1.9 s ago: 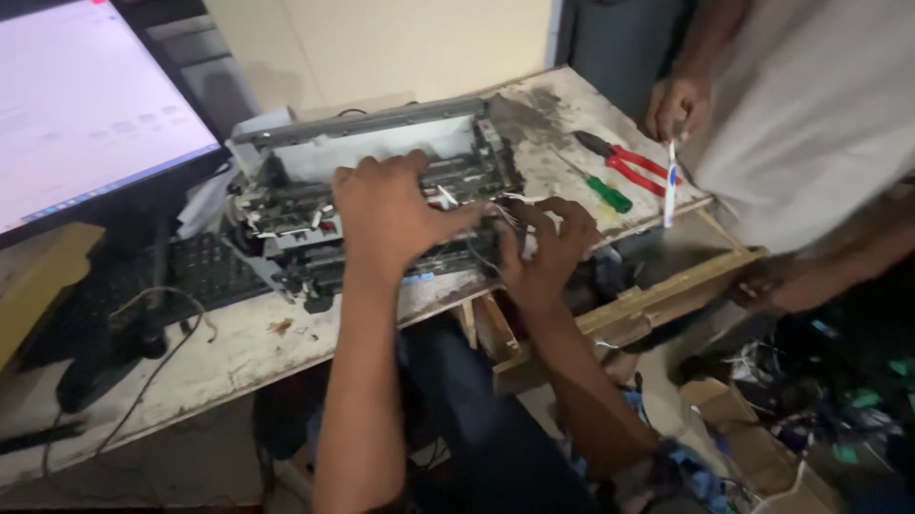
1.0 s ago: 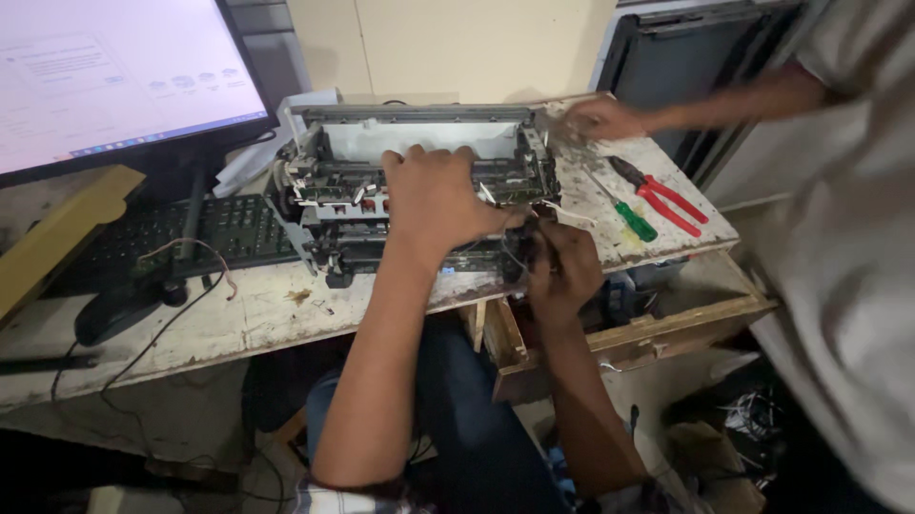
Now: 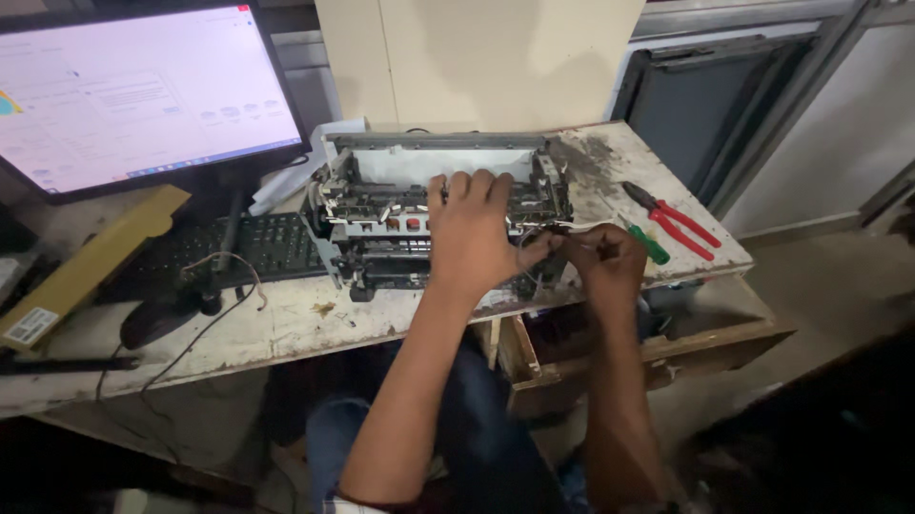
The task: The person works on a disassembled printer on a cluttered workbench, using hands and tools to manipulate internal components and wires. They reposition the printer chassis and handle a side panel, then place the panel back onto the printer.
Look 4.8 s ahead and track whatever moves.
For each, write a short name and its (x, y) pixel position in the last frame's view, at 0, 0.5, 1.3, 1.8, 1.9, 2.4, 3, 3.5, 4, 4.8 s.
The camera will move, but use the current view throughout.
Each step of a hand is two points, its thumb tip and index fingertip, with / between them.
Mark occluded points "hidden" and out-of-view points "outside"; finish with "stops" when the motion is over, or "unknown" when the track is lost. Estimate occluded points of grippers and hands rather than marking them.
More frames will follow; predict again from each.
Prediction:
left hand: (557, 240)/(507, 182) (548, 241)/(500, 181) (547, 243)/(509, 184) (542, 239)/(508, 180) (542, 238)/(508, 178) (560, 246)/(500, 181) (580, 231)/(507, 168) (578, 228)/(510, 166) (574, 227)/(507, 163) (559, 223)/(498, 167)
right hand: (566, 243)/(578, 249) (561, 244)/(569, 240) (572, 241)/(584, 240) (577, 236)/(588, 232) (579, 238)/(581, 234) (585, 233)/(589, 230) (596, 203)/(594, 190) (599, 253)/(593, 255) (600, 235)/(616, 213) (581, 193)/(585, 191)

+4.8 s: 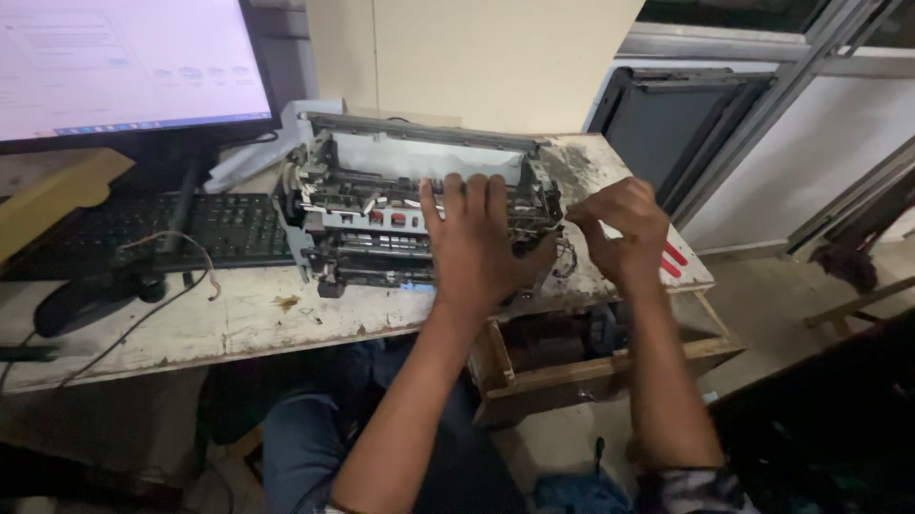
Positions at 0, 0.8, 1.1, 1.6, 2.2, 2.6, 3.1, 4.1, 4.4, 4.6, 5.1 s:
disassembled printer chassis: (420, 204) (462, 221) (460, 213) (450, 207) (460, 247) (468, 250) (472, 242) (469, 250) (470, 248) (471, 243) (461, 243)
left hand: (551, 242)/(496, 180) (594, 239)/(544, 185) (588, 221)/(563, 181) (563, 219)/(553, 184) (570, 282)/(555, 229) (465, 219)/(464, 193) (469, 221)/(465, 212) (465, 224)/(461, 221) (467, 223)/(462, 215) (465, 214)/(464, 209) (456, 218)/(452, 207)
right hand: (573, 213)/(579, 212) (576, 247)/(573, 248) (578, 234)/(580, 238) (575, 227)/(586, 224) (585, 264)/(588, 261) (590, 259)/(597, 243) (583, 268)/(587, 252) (576, 276)/(590, 261) (573, 270)/(580, 254) (574, 264)/(582, 243) (571, 264)/(587, 231)

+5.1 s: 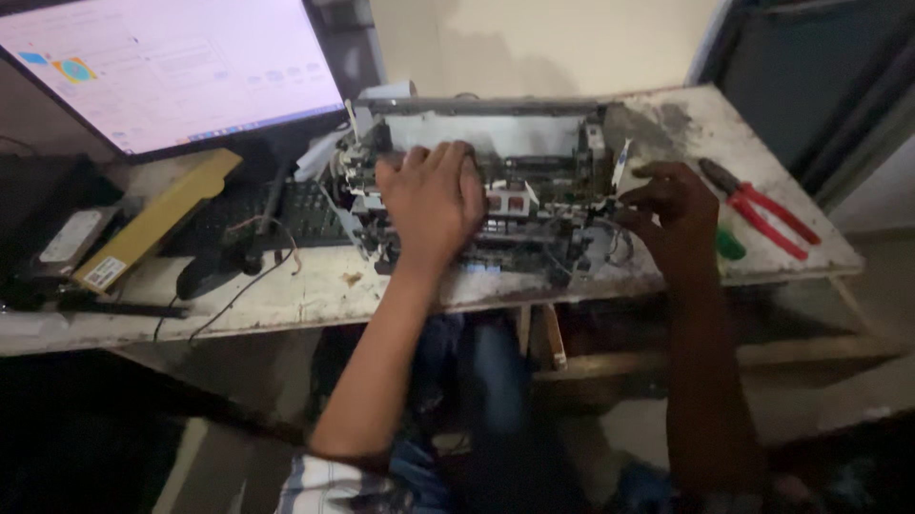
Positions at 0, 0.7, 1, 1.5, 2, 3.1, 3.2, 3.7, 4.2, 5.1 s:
disassembled printer chassis: (475, 188) (462, 189) (457, 188) (453, 185) (439, 185) (468, 183) (467, 183) (467, 182) (462, 181) (454, 182)
left hand: (467, 162)/(465, 152) (457, 163)/(457, 156) (454, 162)/(454, 158) (449, 162)/(449, 155) (441, 162)/(438, 155) (567, 224)/(557, 233) (570, 229)/(563, 231) (568, 220)/(557, 231) (556, 208)/(540, 226) (538, 216)/(531, 229)
right hand: (618, 213)/(637, 175) (597, 230)/(619, 217) (593, 230)/(617, 213) (602, 219)/(611, 206) (599, 207)/(608, 208) (595, 212)/(601, 202) (593, 211)/(598, 203) (583, 208)/(604, 201) (585, 202)/(598, 184) (572, 203)/(589, 189)

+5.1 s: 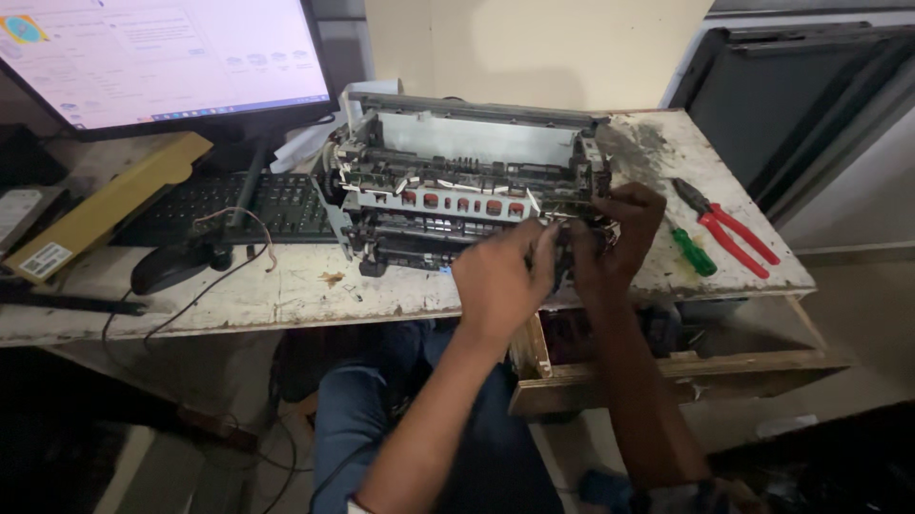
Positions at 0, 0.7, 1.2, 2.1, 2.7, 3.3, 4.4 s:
left hand: (551, 230)/(542, 242) (545, 233)/(542, 233) (530, 229)/(522, 239) (518, 225)/(524, 222) (510, 223)/(518, 210) (526, 220)/(520, 209) (521, 222)/(537, 150)
right hand: (579, 218)/(599, 206) (572, 225)/(601, 210) (565, 227)/(599, 211) (565, 229)/(611, 213) (559, 227)/(598, 203) (575, 235)/(605, 213) (541, 239)/(549, 232)

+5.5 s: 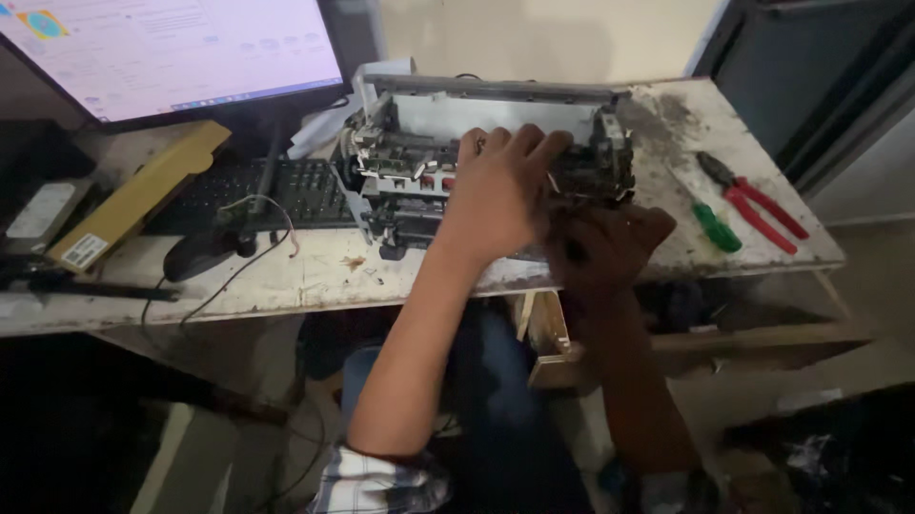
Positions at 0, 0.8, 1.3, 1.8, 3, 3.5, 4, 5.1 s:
left hand: (541, 197)/(564, 139) (558, 212)/(566, 152) (560, 235)/(580, 213) (558, 228)/(584, 209) (574, 232)/(590, 219) (586, 233)/(596, 215) (589, 230)/(597, 215) (581, 243)/(590, 225)
right hand: (554, 226)/(566, 228) (585, 218)/(601, 235) (592, 218)/(606, 241) (667, 135)/(685, 130) (617, 172)/(639, 143) (631, 173)/(636, 148) stops

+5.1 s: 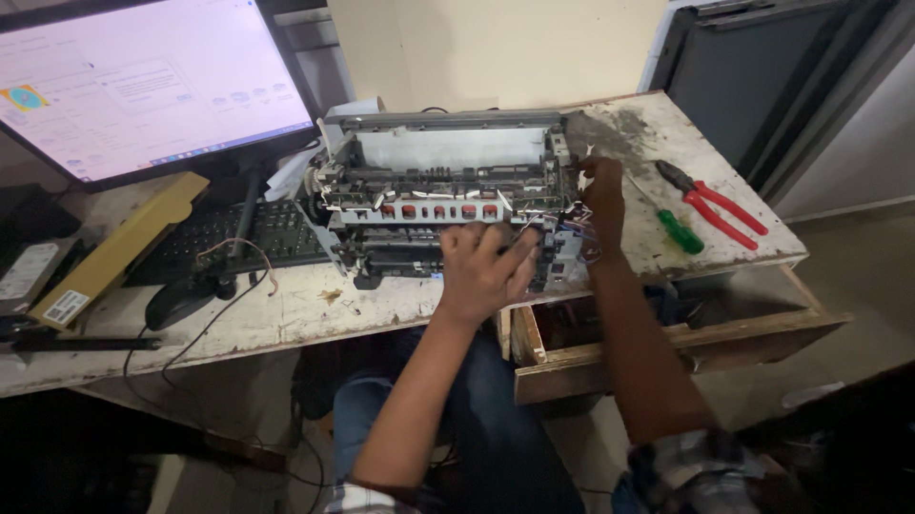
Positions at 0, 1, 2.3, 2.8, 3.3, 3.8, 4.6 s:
disassembled printer chassis: (446, 200) (449, 197) (451, 198) (445, 198) (416, 192) (406, 198) (426, 196)
left hand: (530, 253)/(534, 235) (501, 232)/(485, 161) (489, 158)/(477, 179) (480, 158)/(472, 180) (464, 155)/(455, 177) (456, 158)/(448, 177) (451, 160)/(445, 181)
right hand: (579, 188)/(582, 166) (581, 178)/(579, 159) (580, 175)/(580, 150) (581, 145)/(556, 140) (644, 165)/(650, 166) (666, 243)/(678, 228) (575, 174)/(577, 168)

